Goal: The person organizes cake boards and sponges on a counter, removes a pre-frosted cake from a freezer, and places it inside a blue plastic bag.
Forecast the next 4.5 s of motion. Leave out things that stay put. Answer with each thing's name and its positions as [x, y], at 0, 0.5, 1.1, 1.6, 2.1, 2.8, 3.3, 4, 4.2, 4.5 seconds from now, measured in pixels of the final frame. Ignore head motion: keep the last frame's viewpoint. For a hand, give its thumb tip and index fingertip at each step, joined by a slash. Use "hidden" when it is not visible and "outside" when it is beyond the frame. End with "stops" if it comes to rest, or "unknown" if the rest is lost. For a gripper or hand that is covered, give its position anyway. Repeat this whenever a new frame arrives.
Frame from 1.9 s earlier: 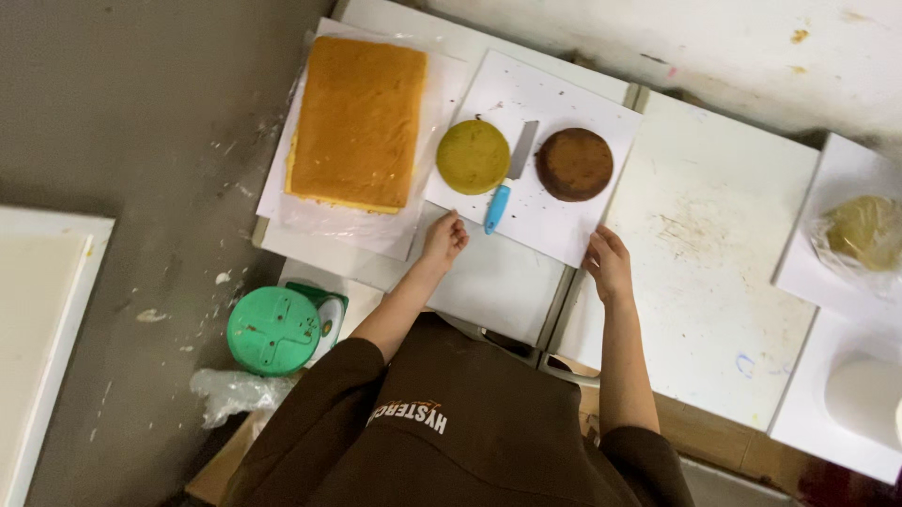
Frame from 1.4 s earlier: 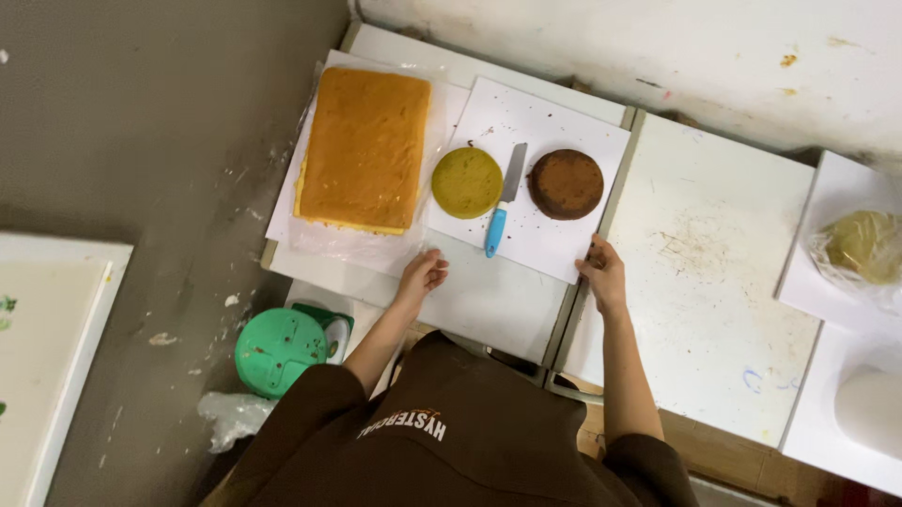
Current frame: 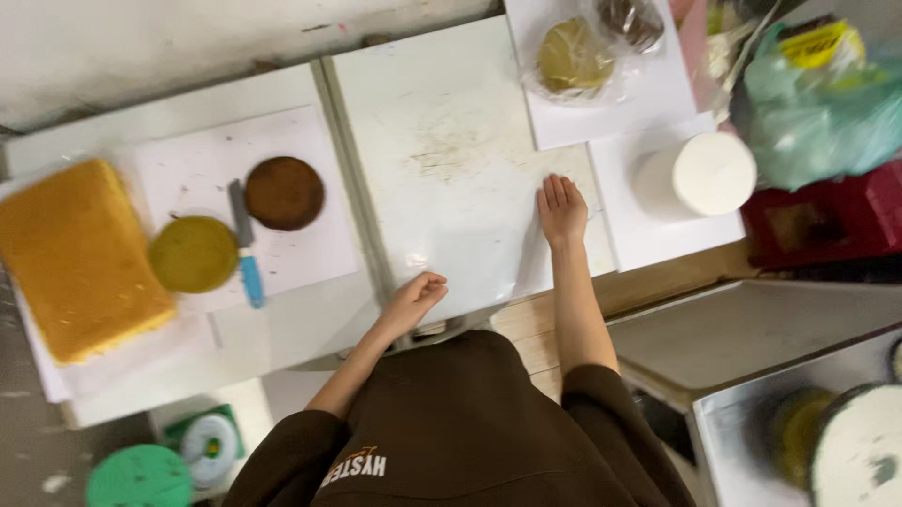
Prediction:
white board with plastic-wrapped green sponge: [589, 61] [589, 59] [562, 85] [466, 131] [373, 259] [320, 338] [324, 333] outside [196, 504] [196, 498]
plastic-wrapped chocolate sponge: [630, 20] [630, 20] [630, 20] [630, 20] [630, 20] [571, 59] [561, 77] [478, 168] [447, 203] [409, 230]
left hand: [446, 288]/[446, 284] [504, 278]/[501, 271] [494, 292]/[488, 285] [421, 330]/[418, 318] [299, 303]/[324, 287] [282, 413]/[298, 371] [271, 435]/[301, 404] outside outside outside
right hand: [572, 183]/[563, 174] [575, 123]/[563, 126] [562, 155]/[550, 145] [488, 226]/[478, 206] [418, 316]/[414, 302] [581, 55]/[572, 81] [585, 85]/[577, 101] [460, 166]/[467, 157] [430, 214]/[435, 195] [405, 256]/[404, 229]

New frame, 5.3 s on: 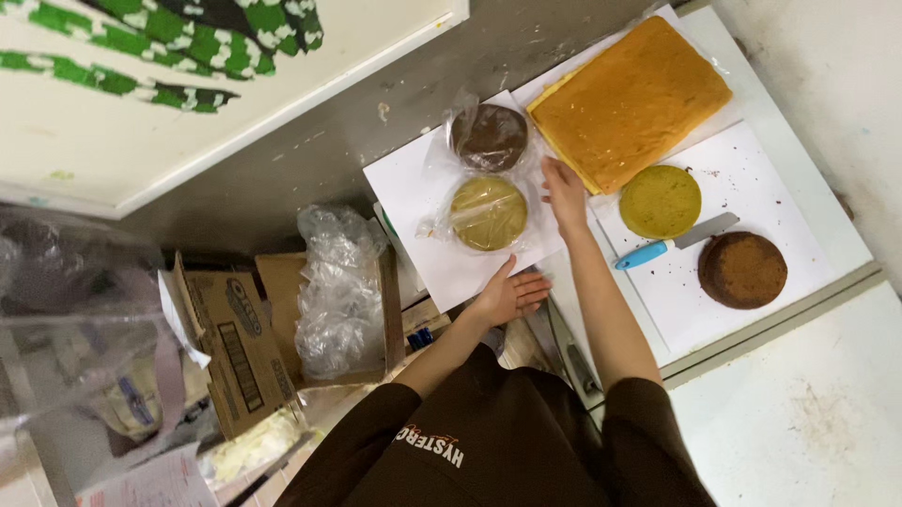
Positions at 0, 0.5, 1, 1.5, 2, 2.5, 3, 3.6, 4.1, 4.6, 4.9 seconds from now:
white board with plastic-wrapped green sponge: [476, 208] [454, 210] stops
white chest freezer lid: [803, 415] [803, 415] [803, 415] [803, 415] [803, 415] [803, 415] [803, 415] [803, 415] [803, 415] [803, 415] outside
left hand: [513, 254]/[543, 276] [595, 348]/[604, 369] [731, 491]/[721, 501] outside outside outside [714, 441]/[739, 429] outside outside outside outside
right hand: [546, 162]/[546, 161] [711, 488]/[703, 468] outside outside outside outside outside outside outside outside outside

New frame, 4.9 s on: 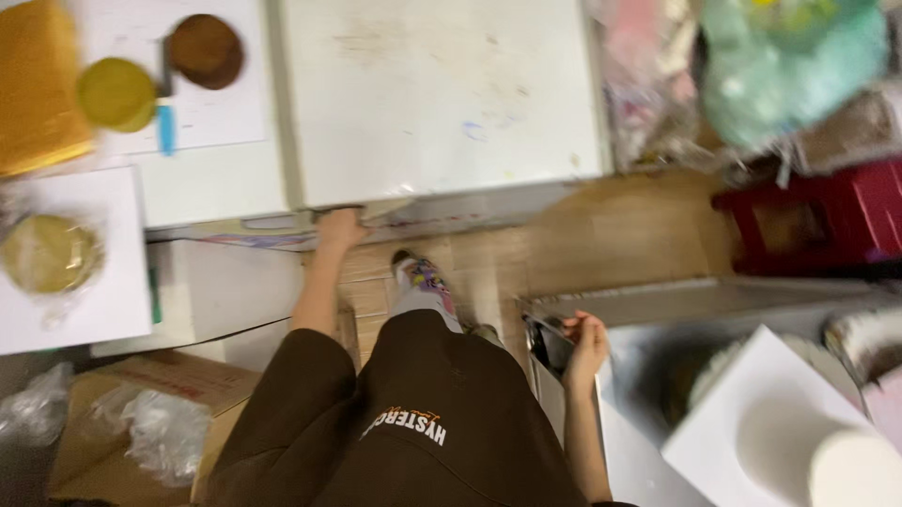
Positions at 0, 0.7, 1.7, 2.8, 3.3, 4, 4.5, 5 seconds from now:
white chest freezer lid: [437, 77] outside outside outside outside outside [414, 66] [452, 65]
blue plastic bag: hidden outside [386, 57] [393, 11] outside [495, 152] [436, 245] [400, 59]
round cream cake on white board: hidden outside hidden [406, 35] [444, 34] [528, 185] [483, 276] [432, 80]
left hand: [376, 233]/[357, 219] outside [341, 65]/[290, 35] outside outside outside [312, 215]/[303, 191] [387, 219]/[404, 212]
right hand: [590, 320]/[577, 315] [434, 191]/[429, 193] outside outside [538, 15]/[543, 40] [627, 249]/[607, 229] [550, 311]/[538, 285] [510, 176]/[489, 161]

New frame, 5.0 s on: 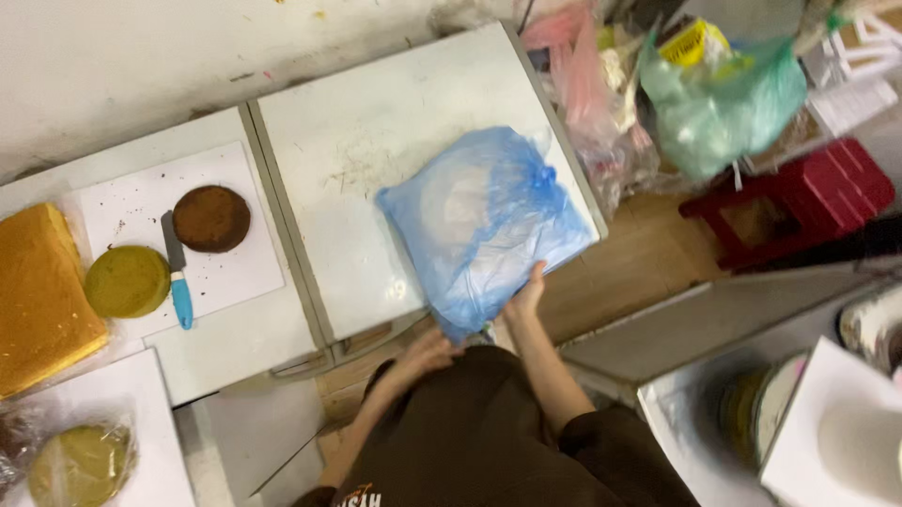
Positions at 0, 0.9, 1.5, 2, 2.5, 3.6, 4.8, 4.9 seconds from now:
blue plastic bag: [482, 225] [469, 168] [487, 161] [464, 127] [466, 131] [488, 123] stops
round cream cake on white board: [472, 208] [466, 155] [476, 145] [461, 98] [462, 102] [477, 101] stops
left hand: [448, 340]/[452, 323] [567, 245]/[561, 223] [571, 246]/[561, 228] [473, 222]/[459, 210] [437, 228]/[448, 225] [510, 200]/[506, 177] [525, 207]/[518, 200] [526, 214]/[520, 210]
right hand: [542, 261]/[514, 249] [536, 185]/[542, 165] [594, 174]/[603, 164] [543, 256]/[531, 260] [539, 184]/[517, 190] [519, 199]/[516, 190] [522, 184]/[527, 171] [518, 186]/[522, 174]

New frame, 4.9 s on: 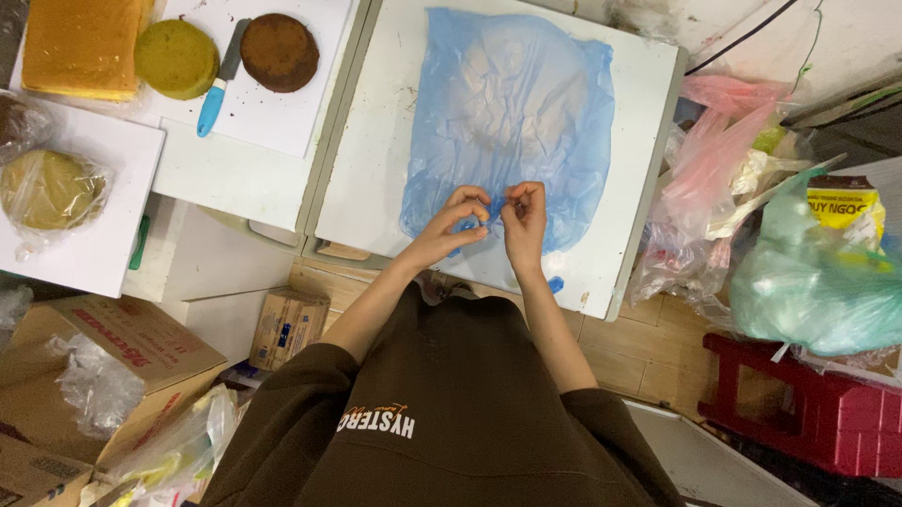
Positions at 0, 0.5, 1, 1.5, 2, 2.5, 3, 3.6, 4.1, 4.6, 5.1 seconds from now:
blue plastic bag: [510, 127] [508, 129] [502, 132] [494, 119] [481, 132] [461, 129] [493, 142] [496, 139] [492, 157] [474, 197] [479, 147]
round cream cake on white board: [521, 89] [521, 89] [521, 89] [521, 89] [521, 89] [521, 89] [521, 89] [508, 111] [504, 136] [475, 220] [482, 204]
left hand: [486, 234]/[484, 227] [464, 244]/[468, 229] [439, 173]/[433, 170] [498, 197]/[494, 182] [396, 186]/[370, 144] [414, 183]/[432, 164] [420, 206]/[414, 189] [429, 173]/[421, 177] [400, 191]/[404, 183] [398, 316]/[401, 292] [424, 192]/[412, 149]
right hand: [506, 204]/[515, 194] [520, 236]/[512, 230] [544, 238]/[563, 218] [504, 177]/[510, 157] [641, 216]/[657, 221] [522, 230]/[539, 187] [561, 223]/[567, 211] [575, 203]/[570, 203] [563, 241]/[545, 247] [577, 261]/[564, 257] [584, 184]/[577, 185]

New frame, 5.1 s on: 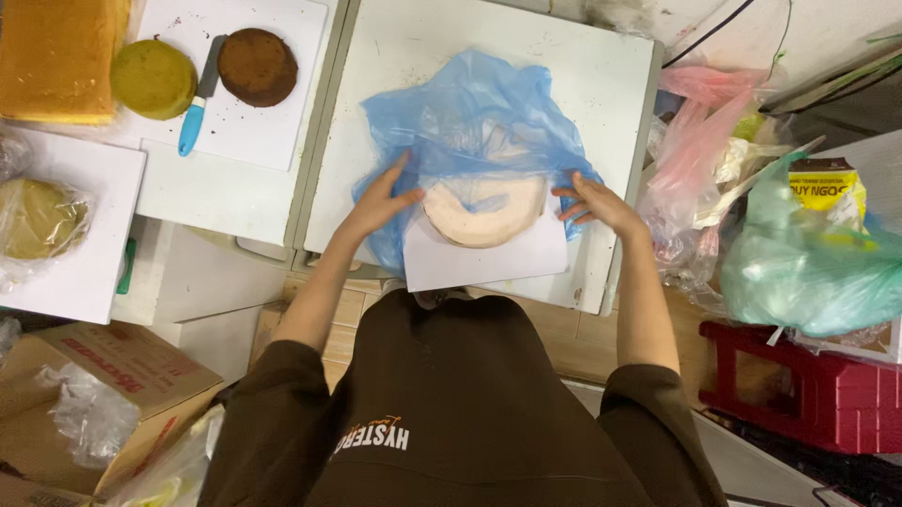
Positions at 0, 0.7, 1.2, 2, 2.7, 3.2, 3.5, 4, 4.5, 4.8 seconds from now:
blue plastic bag: [476, 141] [474, 154] [436, 147] [473, 136] [377, 337] [427, 362] [428, 369] [418, 399] [586, 394] [576, 324]
round cream cake on white board: [483, 197] [483, 197] [441, 198] [398, 263] [508, 284] [439, 149] [420, 142] stops
left hand: [424, 191]/[408, 150] [412, 278]/[413, 273] [351, 265]/[354, 259] [401, 108]/[441, 98] [351, 329]/[380, 335] [366, 359]/[385, 373] [369, 341]/[389, 350] [450, 341]/[467, 356] [410, 344]/[444, 298] [387, 368]/[436, 289]
right hand: [577, 173]/[569, 176] [525, 292]/[512, 285] [480, 252]/[470, 241] [434, 362]/[439, 331] [497, 385]/[518, 354] [474, 223]/[468, 210] [467, 265]/[485, 249] [421, 406]/[452, 377] [617, 461]/[620, 429] [575, 381]/[591, 372]

